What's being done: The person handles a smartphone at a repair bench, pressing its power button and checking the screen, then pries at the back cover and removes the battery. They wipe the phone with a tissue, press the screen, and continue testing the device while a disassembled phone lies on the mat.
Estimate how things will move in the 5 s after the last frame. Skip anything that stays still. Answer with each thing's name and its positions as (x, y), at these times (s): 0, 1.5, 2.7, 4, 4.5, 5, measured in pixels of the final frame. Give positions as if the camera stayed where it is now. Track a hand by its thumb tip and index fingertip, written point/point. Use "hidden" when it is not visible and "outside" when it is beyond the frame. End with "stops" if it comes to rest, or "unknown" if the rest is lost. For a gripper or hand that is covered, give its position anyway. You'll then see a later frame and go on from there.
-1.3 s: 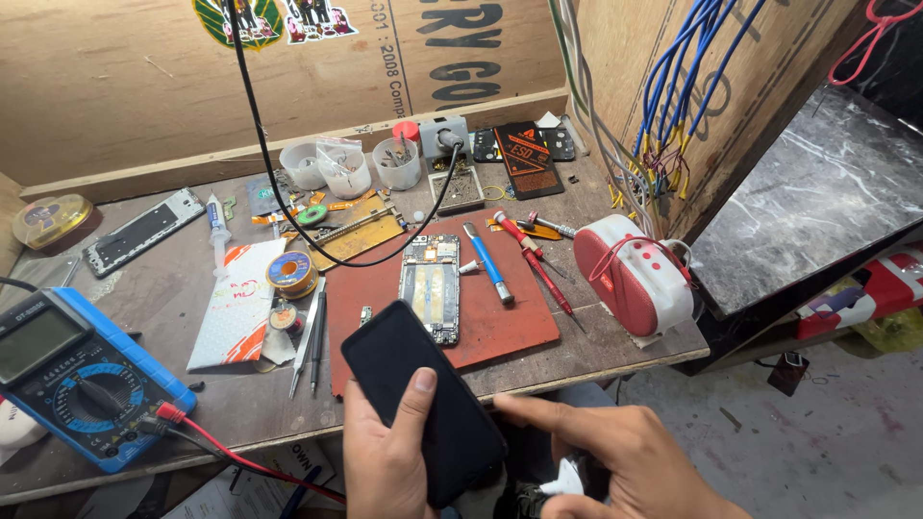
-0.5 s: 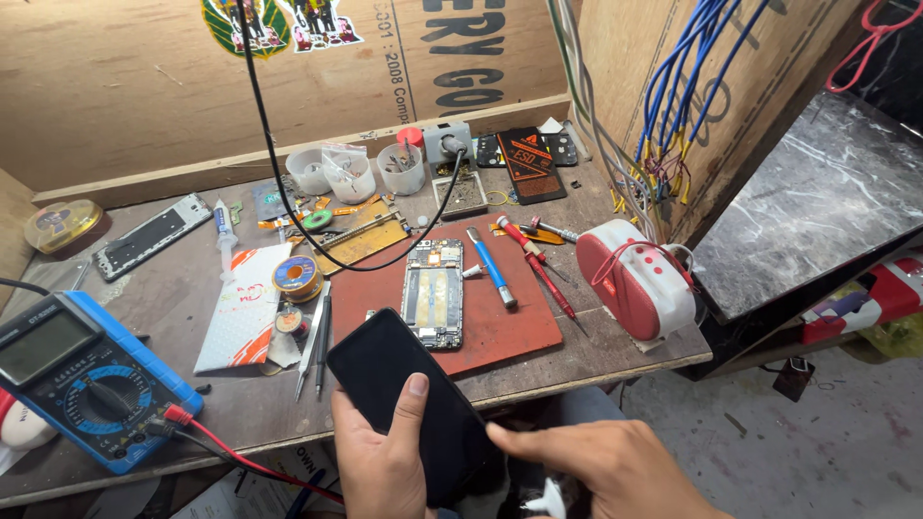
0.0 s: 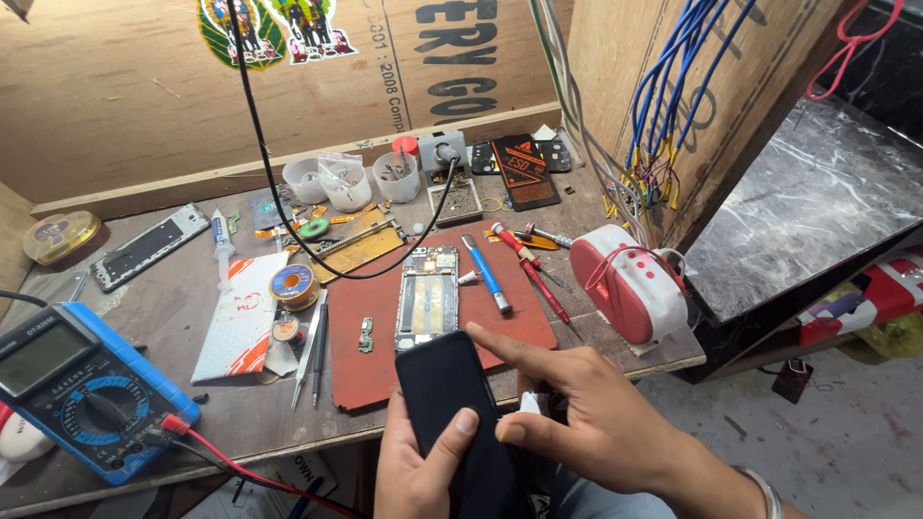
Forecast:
black smartphone: (459, 425) (493, 406) (461, 431) (458, 430) (465, 435) (472, 436)
glue tube with white nozzle: (534, 411) (608, 347) (550, 447) (542, 446) (542, 440) (541, 428)
left hand: (469, 410)/(448, 363) (464, 446)/(446, 404) (463, 430)/(448, 380) (475, 430)/(442, 371) (481, 439)/(448, 381) (488, 443)/(458, 387)
right hand: (498, 437)/(476, 320) (554, 370)/(576, 291) (559, 448)/(545, 420) (550, 444)/(537, 428) (548, 436)/(535, 424) (546, 428)/(533, 413)

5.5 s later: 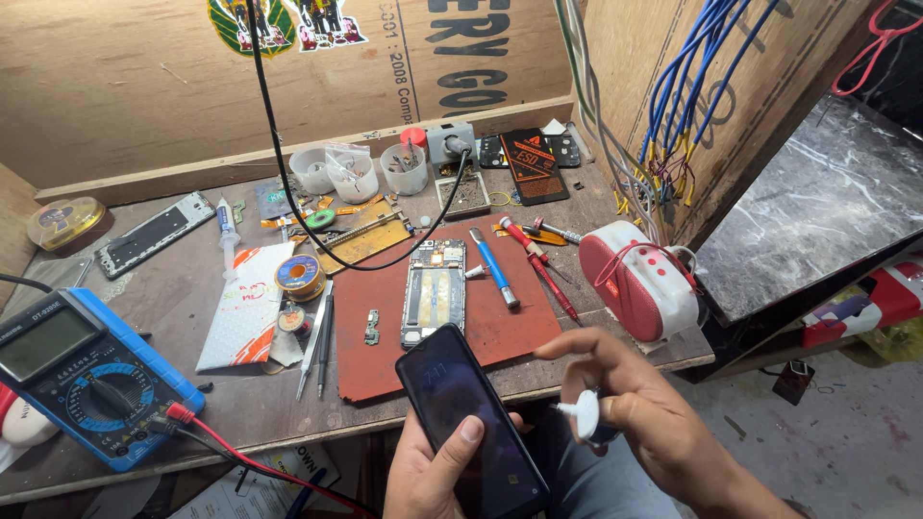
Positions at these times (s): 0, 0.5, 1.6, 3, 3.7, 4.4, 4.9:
black smartphone: (470, 424) (457, 419) (426, 417) (419, 401) stops
glue tube with white nozzle: (594, 418) (545, 477) (561, 513) (529, 458) (511, 491) stops
left hand: (473, 419)/(468, 376) (463, 415)/(450, 379) (429, 402)/(423, 368) (422, 394)/(414, 357) (424, 394)/(407, 354) stops
right hand: (589, 407)/(544, 356) (535, 455)/(496, 398) (544, 483)/(515, 470) (539, 464)/(532, 437) (515, 496)/(513, 469) (523, 493)/(516, 472) (526, 488)/(519, 470)

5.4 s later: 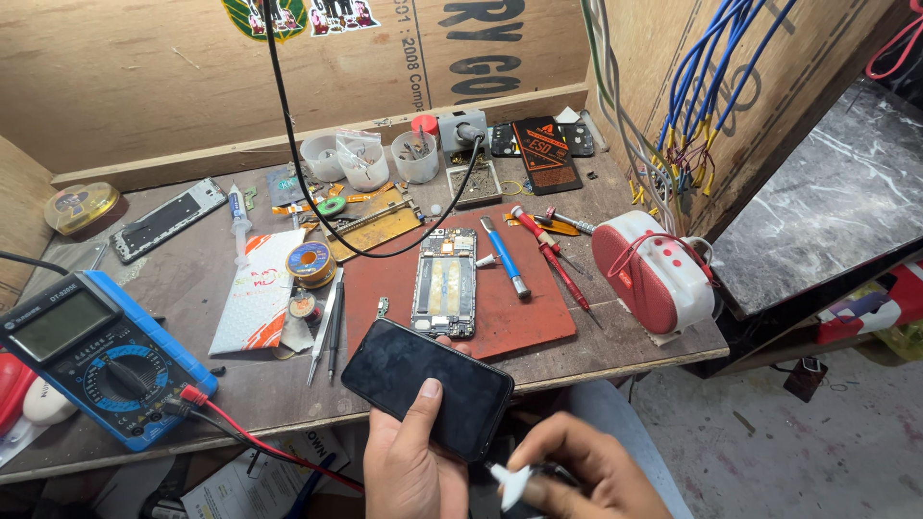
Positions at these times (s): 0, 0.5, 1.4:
black smartphone: (427, 389) (420, 368) (418, 375)
glue tube with white nozzle: (525, 489) (564, 425) (559, 442)
left hand: (432, 383)/(415, 342) (417, 372)/(405, 347) (409, 381)/(409, 361)
right hand: (525, 487)/(520, 459) (562, 436)/(535, 379) (514, 466)/(519, 374)

